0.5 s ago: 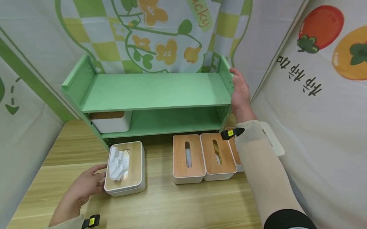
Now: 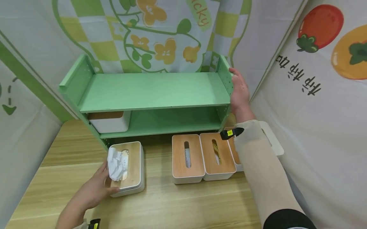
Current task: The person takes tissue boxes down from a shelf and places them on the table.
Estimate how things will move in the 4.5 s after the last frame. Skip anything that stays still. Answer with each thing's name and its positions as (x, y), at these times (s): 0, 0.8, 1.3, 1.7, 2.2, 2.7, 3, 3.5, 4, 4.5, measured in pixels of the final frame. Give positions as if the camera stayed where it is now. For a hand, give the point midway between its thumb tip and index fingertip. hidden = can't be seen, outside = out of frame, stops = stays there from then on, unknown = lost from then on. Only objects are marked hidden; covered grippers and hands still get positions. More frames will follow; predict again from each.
white tissue box with pale wooden lid and protruding tissue: (126, 168) (141, 161) (153, 160) stops
white tissue box with orange wooden lid: (111, 119) (111, 119) (111, 119) (111, 119) (111, 119) (111, 119) (111, 119) (110, 118) (117, 120) (122, 122)
left hand: (117, 174) (131, 168) (142, 165) (147, 166) (147, 166) (132, 140) (120, 123) (121, 119) (130, 121) (133, 119)

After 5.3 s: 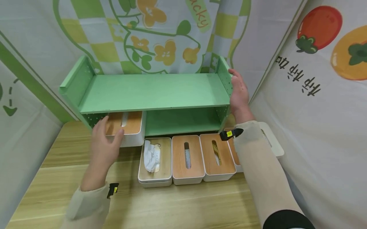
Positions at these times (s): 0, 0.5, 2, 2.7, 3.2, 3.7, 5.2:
white tissue box with orange wooden lid: (125, 126) (125, 126) (120, 137) (109, 160) (110, 170) (111, 170) (122, 165)
left hand: (113, 122) (103, 129) (102, 141) (88, 165) (91, 174) (94, 175) (103, 169)

